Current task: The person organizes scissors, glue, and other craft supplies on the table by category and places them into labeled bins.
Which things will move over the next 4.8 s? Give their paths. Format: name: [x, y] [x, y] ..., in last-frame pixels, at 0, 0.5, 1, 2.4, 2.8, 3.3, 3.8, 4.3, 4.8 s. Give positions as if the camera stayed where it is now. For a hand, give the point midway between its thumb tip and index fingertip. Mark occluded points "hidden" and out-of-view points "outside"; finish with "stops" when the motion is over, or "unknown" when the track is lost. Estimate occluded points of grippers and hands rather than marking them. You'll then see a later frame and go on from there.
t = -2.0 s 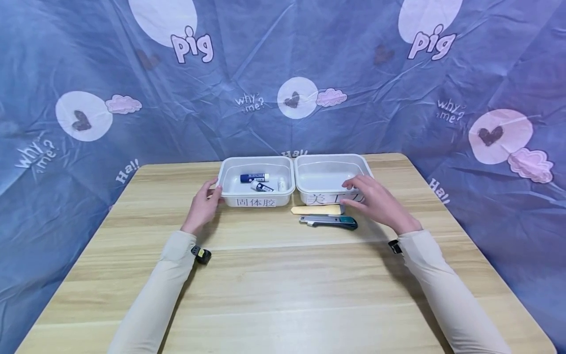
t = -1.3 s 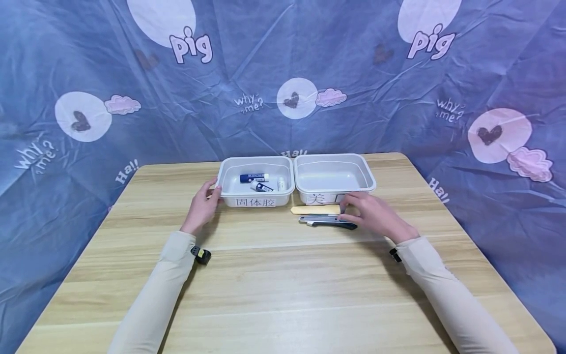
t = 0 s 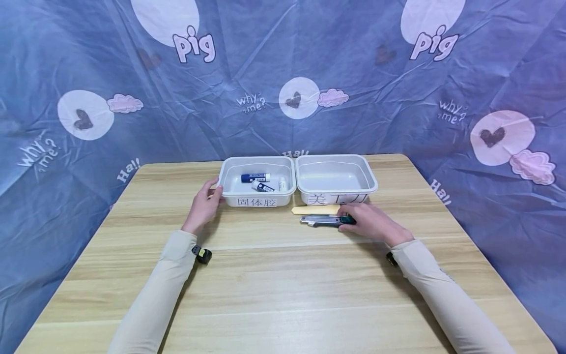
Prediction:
teal and silver utility knife: [329, 221] [329, 221] [330, 222] [326, 202] [328, 191] [327, 182] [330, 178] [331, 178] [333, 182]
right hand: [345, 226] [345, 226] [346, 224] [344, 204] [346, 194] [344, 184] [346, 180] stops

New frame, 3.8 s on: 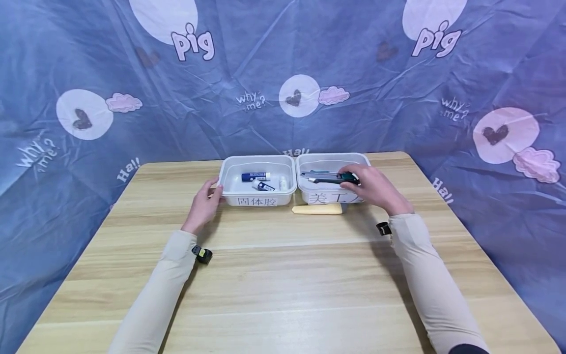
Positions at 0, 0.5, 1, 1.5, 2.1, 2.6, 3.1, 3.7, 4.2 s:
right hand: [347, 179] [349, 180] [350, 180] [351, 180] [350, 180] [352, 178] [347, 180] [334, 195] [330, 206]

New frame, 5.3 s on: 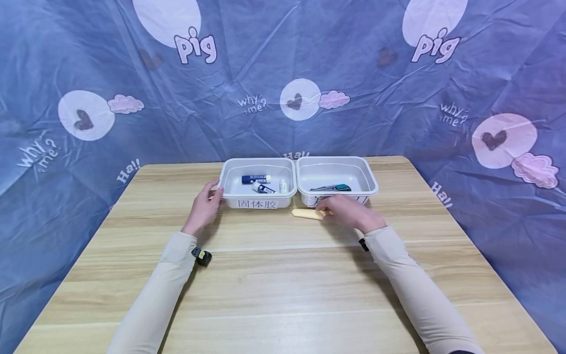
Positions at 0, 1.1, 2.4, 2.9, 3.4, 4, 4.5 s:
yellow utility knife: [317, 214] [314, 217] [317, 200] [322, 190] [324, 185] [329, 182] [337, 178]
right hand: [327, 220] [323, 221] [330, 204] [335, 195] [337, 189] [343, 185] [351, 182]

